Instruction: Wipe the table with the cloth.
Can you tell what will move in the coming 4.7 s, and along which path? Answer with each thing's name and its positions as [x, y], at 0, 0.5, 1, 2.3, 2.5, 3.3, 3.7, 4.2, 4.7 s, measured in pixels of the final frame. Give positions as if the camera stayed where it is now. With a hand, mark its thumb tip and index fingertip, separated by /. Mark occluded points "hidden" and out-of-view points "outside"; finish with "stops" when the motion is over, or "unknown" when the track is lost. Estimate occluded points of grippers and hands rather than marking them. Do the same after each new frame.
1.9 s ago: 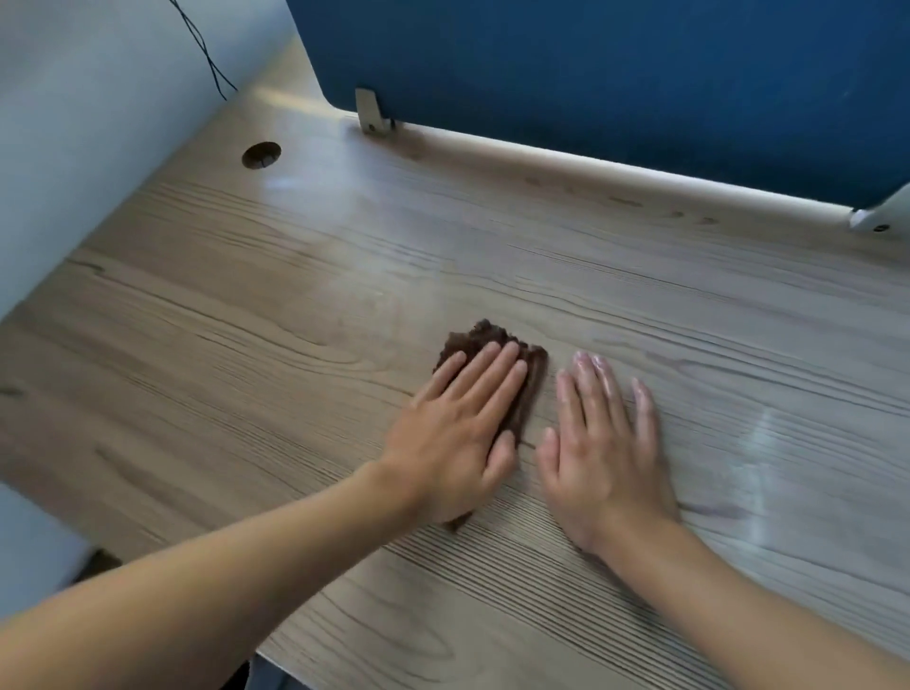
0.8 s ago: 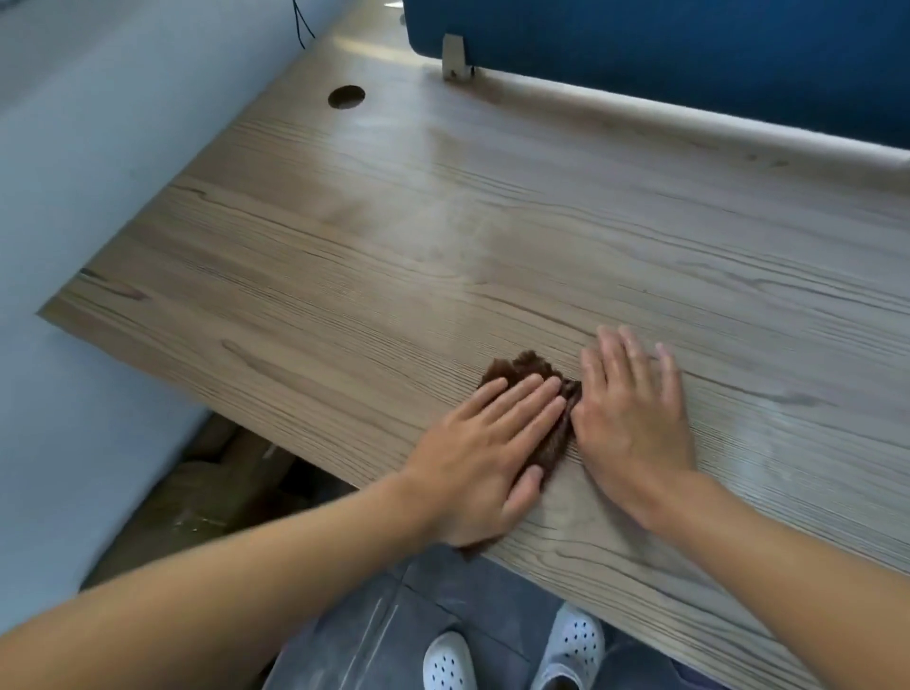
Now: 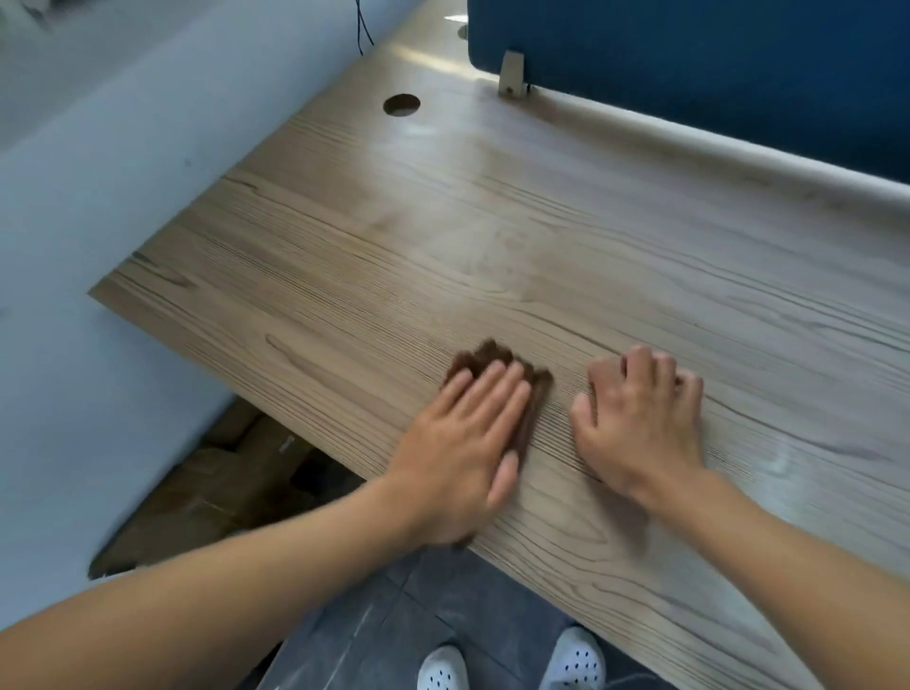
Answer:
brown cloth: [492, 410] [475, 374] [485, 316] [548, 224] [545, 208] [587, 178] [614, 187] [626, 163] [570, 140]
left hand: [516, 448]/[518, 377] [494, 408]/[498, 343] [507, 341]/[507, 284] [563, 241]/[568, 200] [572, 224]/[570, 183] [606, 188]/[611, 156] [621, 198]/[639, 168] [638, 169]/[648, 146] [592, 142]/[592, 119]
right hand: [586, 396]/[604, 383] [565, 361]/[581, 319] [566, 361]/[584, 323] [627, 229]/[637, 210] [625, 231]/[640, 207] [643, 228]/[667, 212] [649, 211]/[673, 197] stops

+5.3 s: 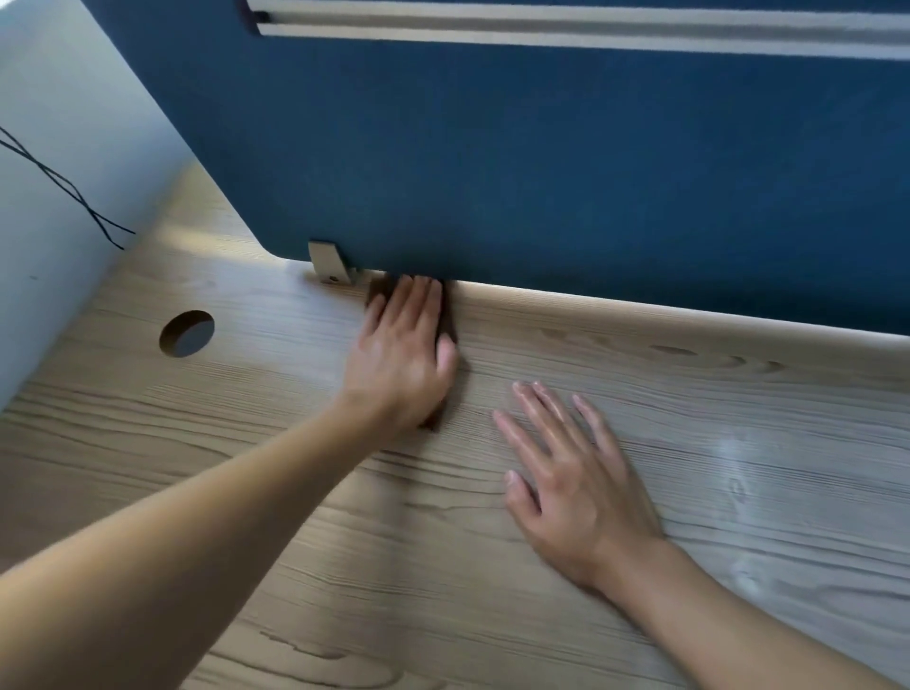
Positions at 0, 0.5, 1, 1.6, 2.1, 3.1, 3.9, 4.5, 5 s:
brown cloth: [409, 333] [400, 353] [392, 432] [409, 582] [402, 644] outside outside outside outside
left hand: [447, 340]/[432, 292] [434, 369]/[418, 311] [423, 454]/[412, 380] [437, 642]/[443, 539] outside/[433, 589] outside outside outside outside/[272, 680]
right hand: [510, 474]/[502, 413] [513, 474]/[502, 412] [506, 501]/[510, 444] [471, 595]/[487, 502] [468, 590]/[482, 496] outside/[419, 675] outside/[415, 679] outside/[373, 635] outside/[380, 647]

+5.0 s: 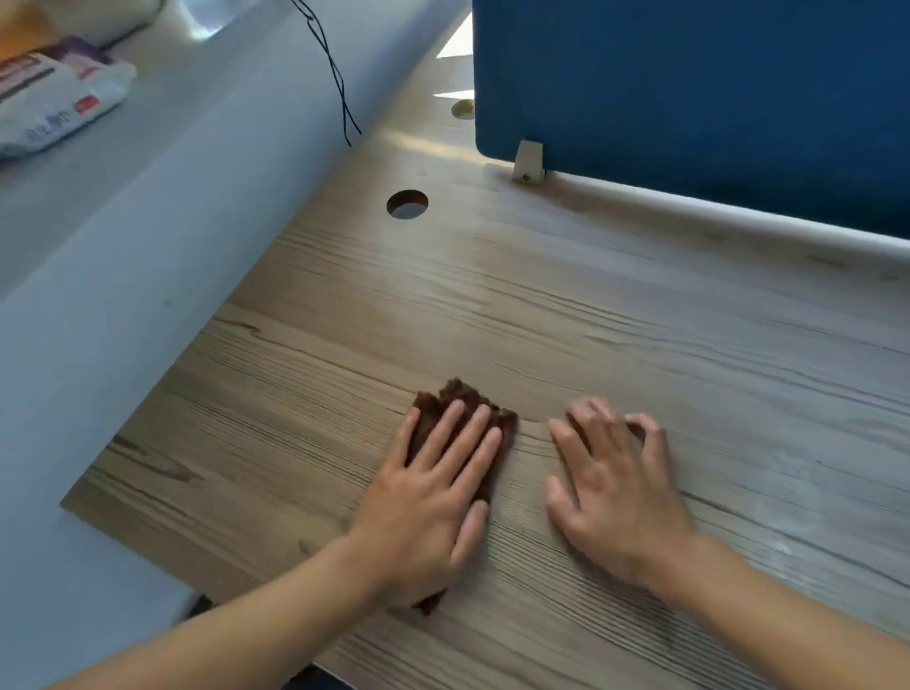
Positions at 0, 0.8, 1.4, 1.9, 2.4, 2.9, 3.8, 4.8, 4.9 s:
brown cloth: [458, 461] [457, 281] [498, 279] [540, 261] [532, 259] [502, 278] [469, 342] [400, 468] [382, 454]
left hand: [481, 499]/[486, 425] [485, 289]/[474, 243] [525, 292]/[525, 247] [559, 291]/[578, 251] [548, 272]/[566, 235] [519, 302]/[538, 256] [488, 381]/[501, 328] [428, 528]/[443, 450] [395, 495]/[414, 426]
right hand: [553, 474]/[557, 431] [579, 357]/[592, 319] [578, 300]/[590, 271] [577, 309]/[590, 281] [576, 308]/[588, 280] [574, 305]/[589, 280] [510, 341]/[537, 296] [469, 418]/[483, 371] [434, 430]/[450, 379]

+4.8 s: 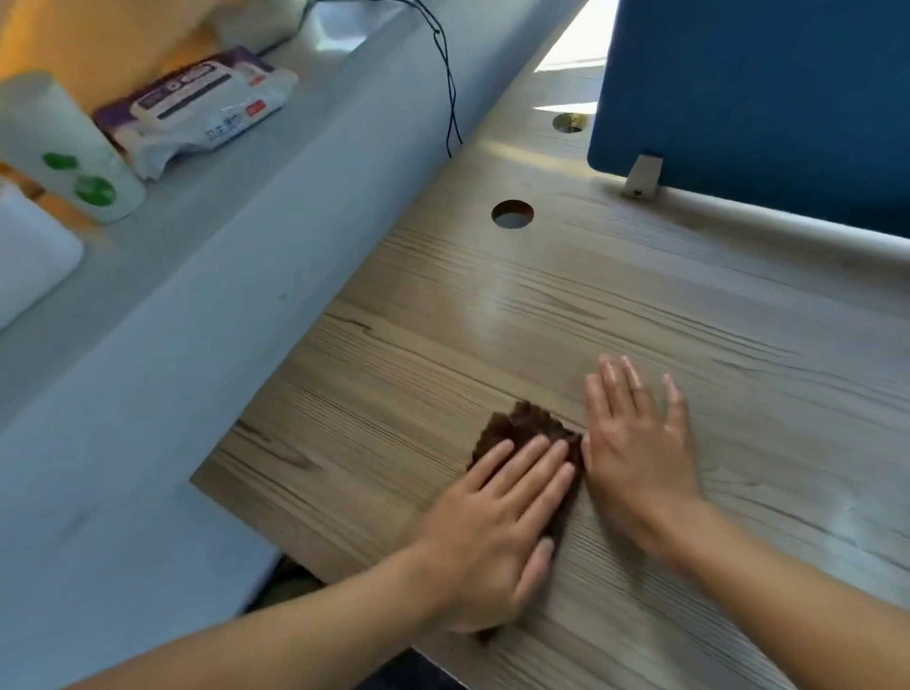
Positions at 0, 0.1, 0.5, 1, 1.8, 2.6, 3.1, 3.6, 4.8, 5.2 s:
brown cloth: [520, 478] [498, 461] [460, 507] [420, 478] [448, 366] [507, 239] [463, 246] [445, 268] [301, 376] [283, 419]
left hand: [552, 543]/[566, 464] [513, 505]/[531, 436] [476, 575]/[495, 494] [435, 529]/[449, 453] [473, 393]/[478, 337] [537, 236]/[531, 201] [492, 254]/[488, 216] [467, 285]/[468, 244] [327, 383]/[321, 337] [308, 424]/[300, 373]
right hand: [588, 433]/[597, 385] [554, 442]/[564, 391] [529, 453]/[542, 399] [531, 450]/[544, 397] [549, 316]/[565, 279] [549, 304]/[562, 274] [548, 309]/[565, 282] [475, 342]/[496, 302] [412, 416]/[423, 363] [409, 414]/[423, 362]

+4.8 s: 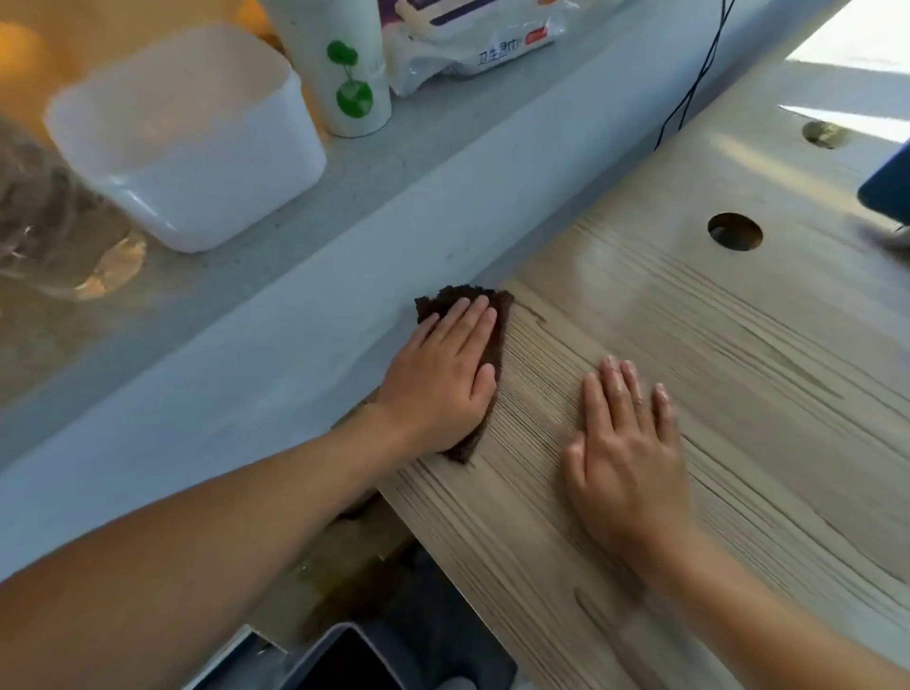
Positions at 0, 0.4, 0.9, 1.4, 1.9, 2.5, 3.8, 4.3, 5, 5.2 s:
brown cloth: [461, 350] [434, 391] [628, 229] [668, 183] [506, 320] [366, 409] outside hidden hidden outside
left hand: [491, 368]/[488, 313] [463, 407]/[460, 346] [668, 234]/[660, 191] [681, 163]/[663, 133] [517, 283]/[489, 297] [399, 439]/[374, 398] outside unknown
right hand: [577, 435]/[595, 376] [575, 432]/[596, 375] [704, 280]/[746, 242] [690, 302]/[727, 275] [673, 318]/[700, 286] [693, 651]/[704, 568] unknown

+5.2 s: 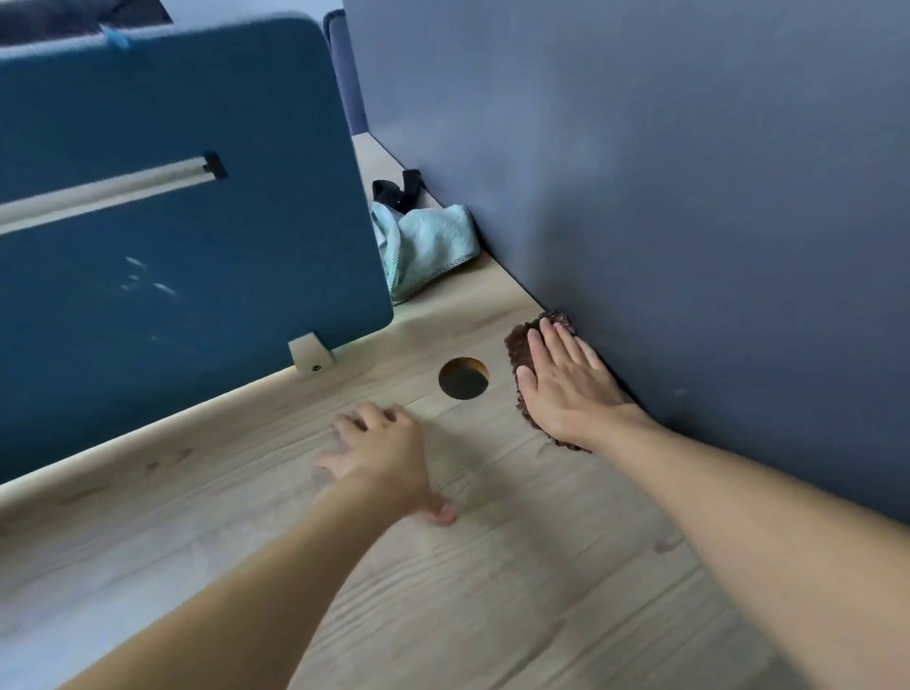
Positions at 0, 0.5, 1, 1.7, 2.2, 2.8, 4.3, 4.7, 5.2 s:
brown cloth: [549, 370] [383, 366] [268, 411] outside outside outside hidden outside outside
left hand: [452, 517]/[390, 415] [411, 490]/[380, 422] [33, 644]/[24, 534] outside outside outside unknown
right hand: [522, 362]/[534, 323] [375, 384]/[363, 348] [245, 426]/[275, 383] outside outside outside unknown

